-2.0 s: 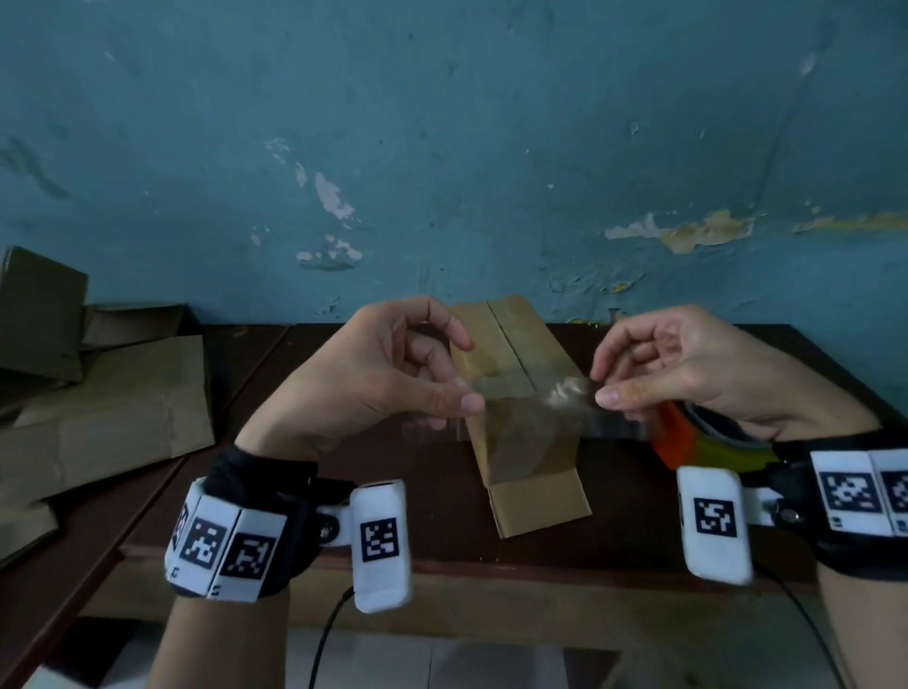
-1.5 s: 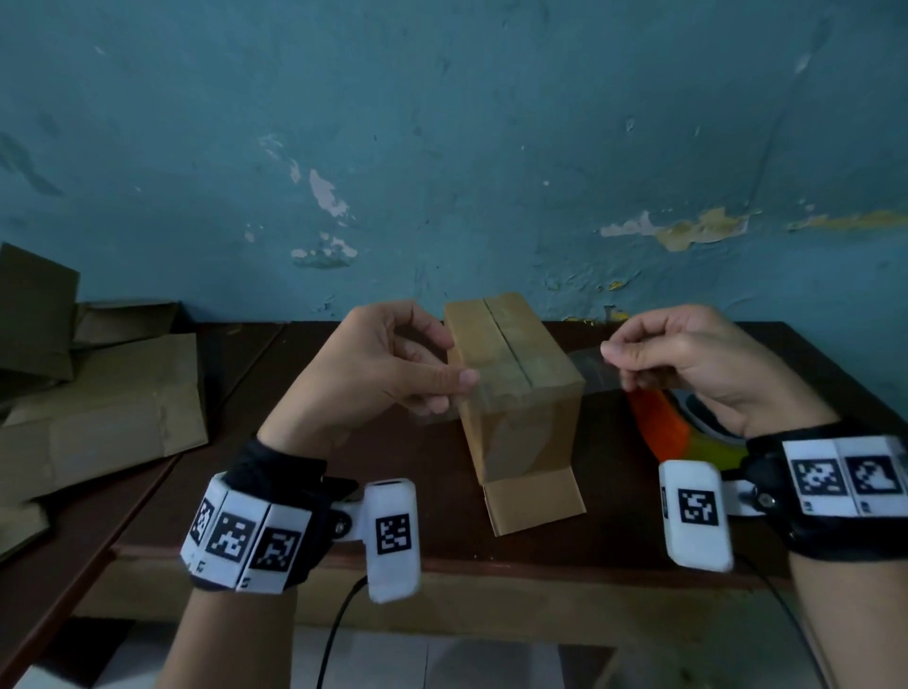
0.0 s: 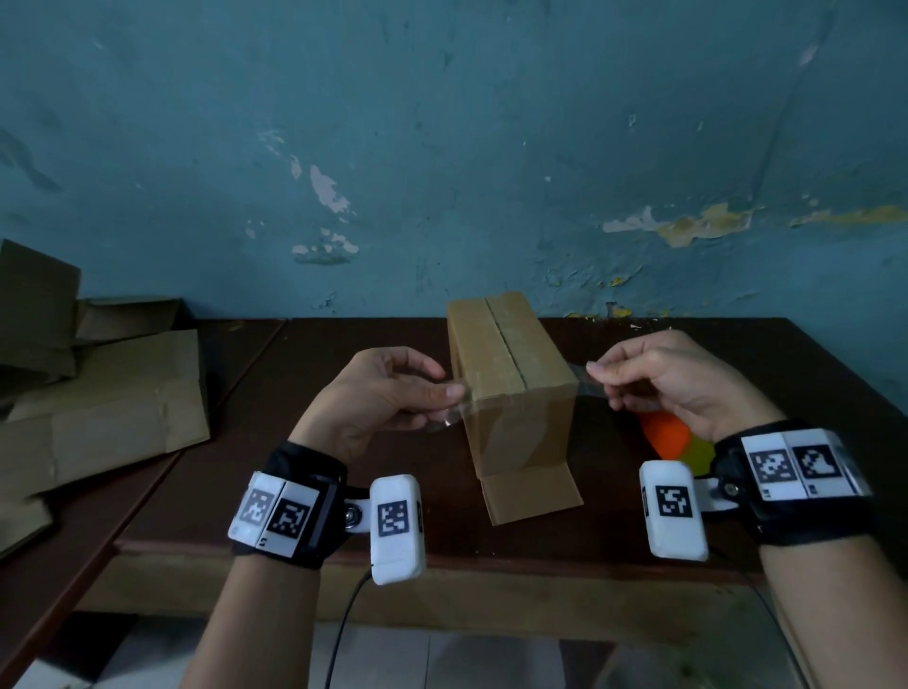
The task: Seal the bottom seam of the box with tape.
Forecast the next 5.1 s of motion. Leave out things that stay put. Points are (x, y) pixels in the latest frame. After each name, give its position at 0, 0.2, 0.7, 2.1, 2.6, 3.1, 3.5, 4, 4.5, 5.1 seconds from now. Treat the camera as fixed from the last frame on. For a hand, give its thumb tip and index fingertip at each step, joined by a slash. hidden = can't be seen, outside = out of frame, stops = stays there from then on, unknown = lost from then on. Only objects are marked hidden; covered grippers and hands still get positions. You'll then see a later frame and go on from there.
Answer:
left hand: (460, 391)/(445, 371) (460, 396)/(446, 379) (464, 399)/(459, 401) (426, 340)/(424, 327) (505, 373)/(515, 351) (510, 411)/(513, 356) (502, 411)/(513, 357) (505, 406)/(513, 356) (482, 390)/(514, 351) (468, 411)/(484, 366)
right hand: (584, 373)/(588, 380) (578, 383)/(577, 388) (568, 394)/(564, 400) (583, 357)/(573, 347) (541, 387)/(520, 352) (545, 411)/(520, 359) (543, 408)/(519, 357) (543, 403)/(521, 357) (550, 405)/(521, 364) (564, 352)/(524, 365)

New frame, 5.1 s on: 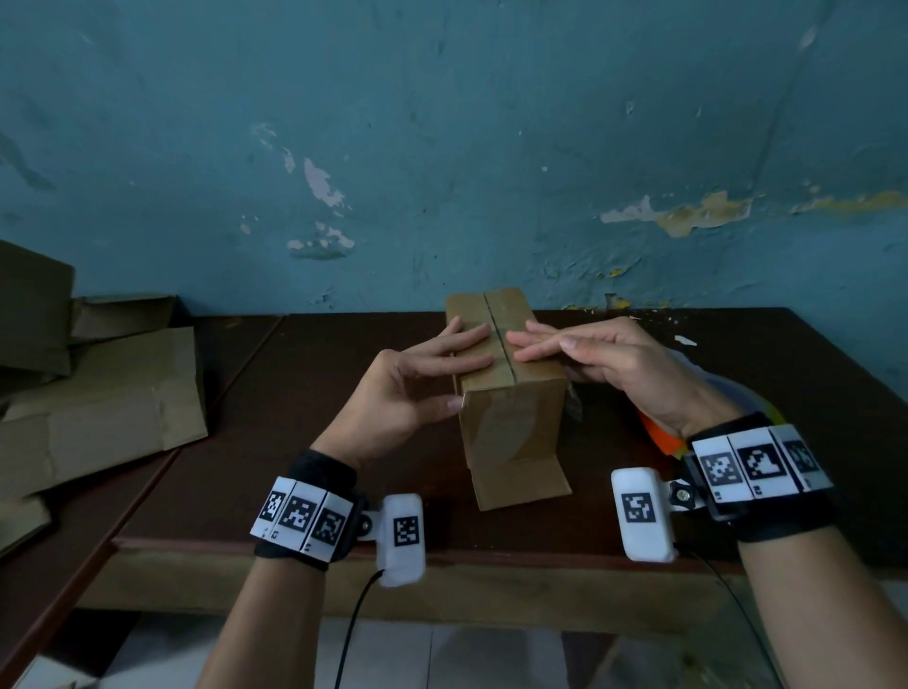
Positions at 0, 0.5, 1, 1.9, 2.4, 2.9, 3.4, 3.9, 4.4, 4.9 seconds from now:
small brown cardboard box: (509, 388) (507, 388) (505, 388) (505, 388) (505, 388) (505, 389) (504, 385) (503, 385) (503, 384) (485, 369)
left hand: (465, 405)/(480, 360) (485, 420)/(491, 351) (470, 407)/(484, 354) (479, 401)/(482, 352) (481, 401)/(482, 352) (480, 399)/(483, 350) (481, 403)/(481, 350) (488, 395)/(482, 351) (487, 399)/(481, 350) (464, 349)/(461, 338)
right hand: (561, 344)/(520, 358) (554, 353)/(516, 360) (556, 365)/(515, 358) (561, 396)/(518, 355) (560, 400)/(519, 356) (546, 414)/(517, 357) (546, 421)/(508, 349) (532, 412)/(509, 348) (532, 414)/(507, 346) (568, 345)/(556, 318)

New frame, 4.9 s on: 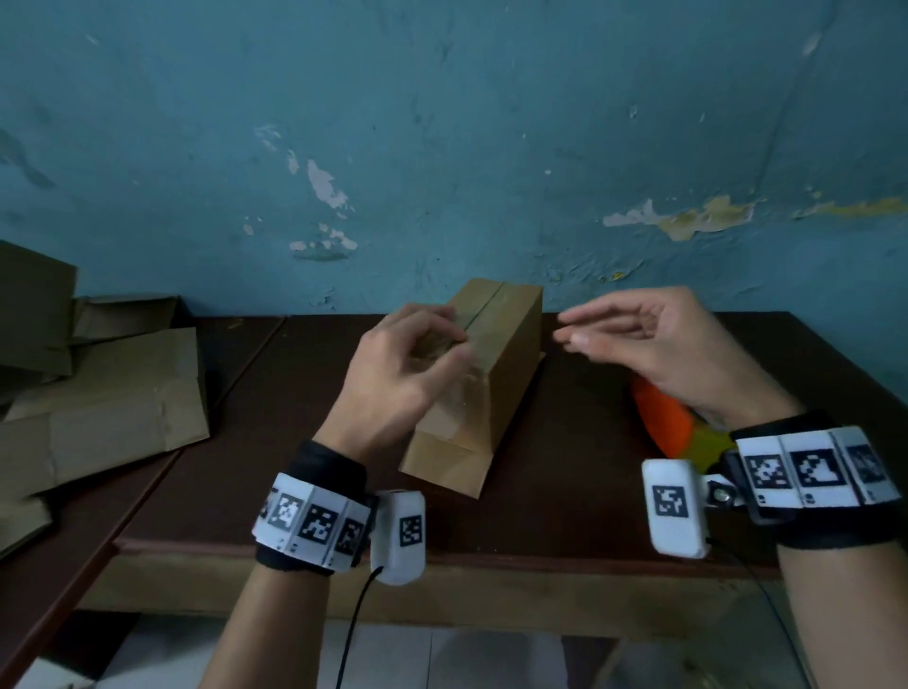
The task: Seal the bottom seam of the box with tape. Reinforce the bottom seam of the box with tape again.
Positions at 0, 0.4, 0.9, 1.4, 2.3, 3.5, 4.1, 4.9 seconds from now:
small brown cardboard box: (490, 372) (494, 364) (480, 372) (491, 369) (517, 371) (509, 364) stops
orange tape dispenser with tape roll: (687, 423) (687, 423) (709, 415) (703, 414) (699, 373) (602, 327) (583, 327) (584, 352)
left hand: (469, 351)/(465, 341) (451, 369)/(467, 336) (448, 334)/(437, 348) (544, 397)/(482, 334) (518, 383)/(528, 333) (485, 310)/(512, 324) (476, 326)/(488, 342) (454, 330)/(453, 347)
right hand: (573, 349)/(561, 321) (688, 356)/(706, 347) (652, 427)/(715, 396) (646, 437)/(692, 417) (668, 321)/(695, 369) (640, 299)/(614, 321) (636, 292)/(607, 322) (605, 339)/(623, 358)

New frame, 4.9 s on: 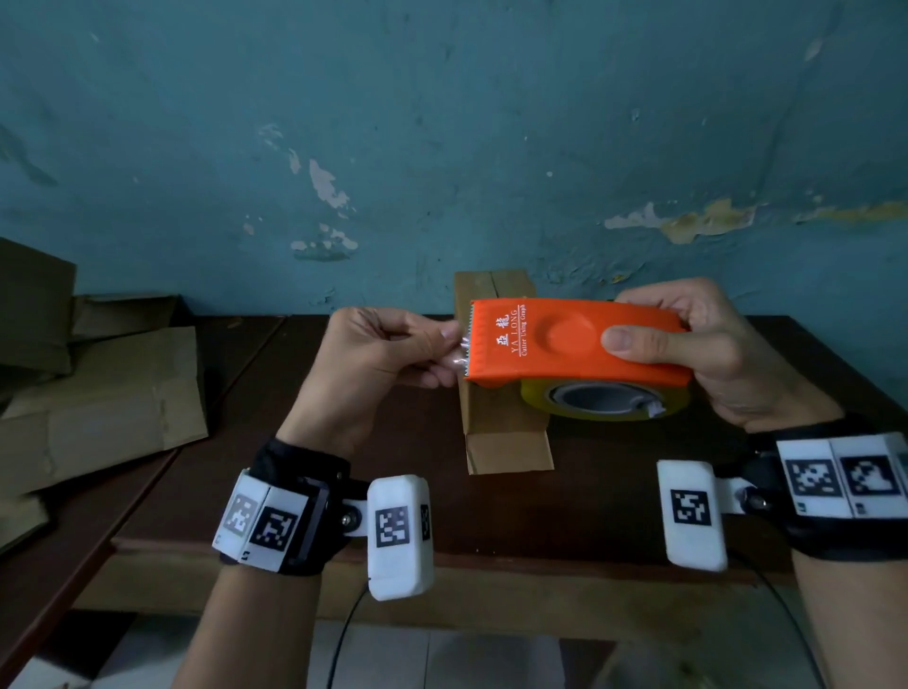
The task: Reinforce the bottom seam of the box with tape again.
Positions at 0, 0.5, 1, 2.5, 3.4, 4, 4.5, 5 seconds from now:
orange tape dispenser with tape roll: (585, 354) (661, 354) (678, 356) (741, 379) (718, 383) (705, 407) stops
strip of clear tape: hidden (448, 349) (462, 353) (550, 366) (540, 384) (542, 375) (557, 380) (555, 371)
left hand: (454, 331)/(452, 348) (370, 320)/(367, 348) (379, 325)/(374, 352) (495, 312)/(477, 342) (548, 323)/(539, 341) (540, 318)/(533, 335) (551, 310)/(538, 334) (541, 293)/(525, 326)
right hand: (605, 341)/(623, 360) (681, 328)/(688, 356) (703, 347)/(702, 360) (685, 353)/(743, 371) (682, 371)/(742, 399) (640, 337)/(672, 361) (550, 339)/(514, 343) (497, 428)/(472, 371)

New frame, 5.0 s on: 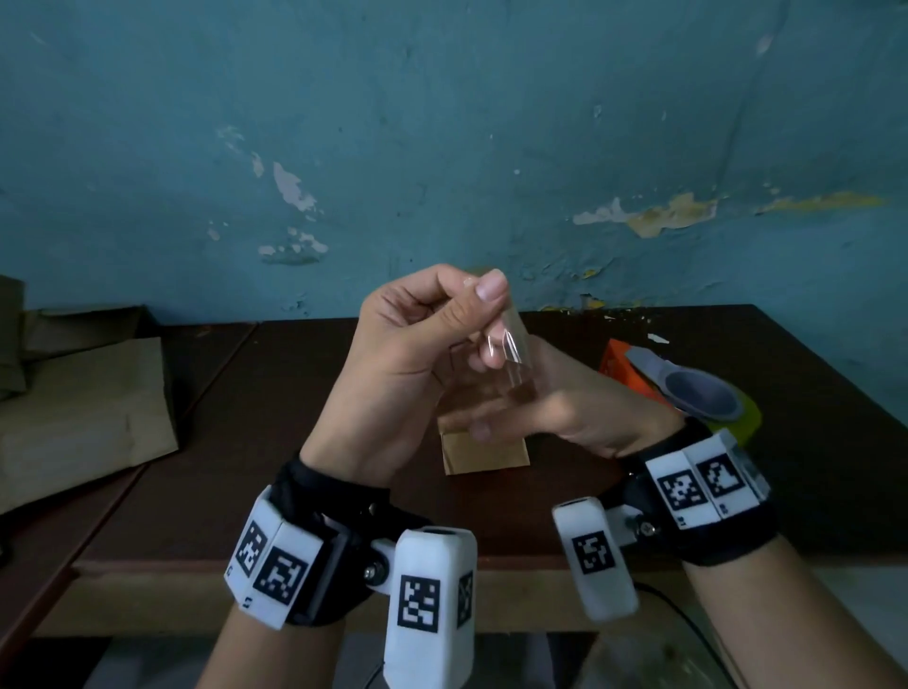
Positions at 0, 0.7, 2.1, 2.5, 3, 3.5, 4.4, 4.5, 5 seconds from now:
strip of clear tape: (515, 369) (437, 363) (479, 337) (477, 345) (482, 344) (477, 340) (478, 352) (478, 354) (479, 361)
left hand: (499, 292)/(485, 326) (424, 263)/(412, 298) (380, 311)/(370, 337) (383, 322)/(376, 347) (395, 335)/(389, 356) (390, 330)/(383, 351) (398, 352)/(397, 367) (402, 360)/(401, 372) (425, 376)/(429, 388)
right hand: (467, 428)/(441, 372) (445, 406)/(447, 412) (583, 325)/(579, 321) (574, 323)/(568, 334) (565, 309)/(567, 327) (555, 312)/(563, 326) (544, 334)/(551, 351) (540, 339)/(547, 355) (524, 361)/(524, 372)

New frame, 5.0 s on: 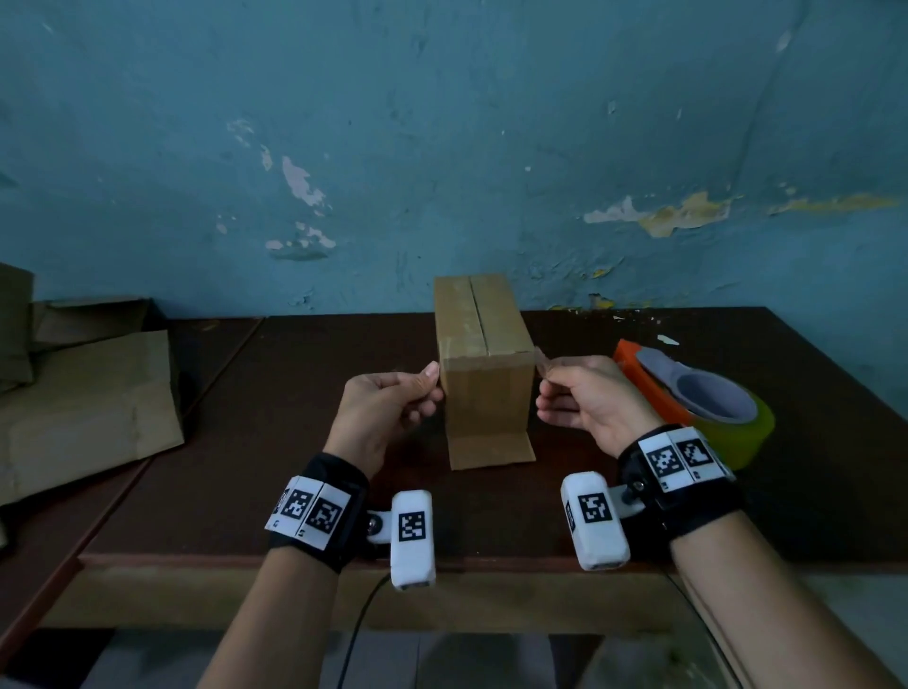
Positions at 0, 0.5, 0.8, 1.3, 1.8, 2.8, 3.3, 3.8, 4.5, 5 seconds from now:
left hand: (434, 374)/(438, 386) (412, 366)/(411, 373) (414, 368)/(414, 372) (439, 373)/(445, 385) (437, 369)/(438, 385) (436, 392)/(425, 387) (448, 322)/(462, 296) (467, 349)/(477, 330) (473, 369)/(472, 328) (449, 368)/(473, 331)
right hand: (534, 361)/(534, 371) (545, 348)/(550, 364) (543, 351)/(548, 363) (540, 384)/(537, 385) (527, 360)/(521, 387) (524, 380)/(526, 394) (547, 310)/(531, 288) (518, 352)/(502, 335) stops

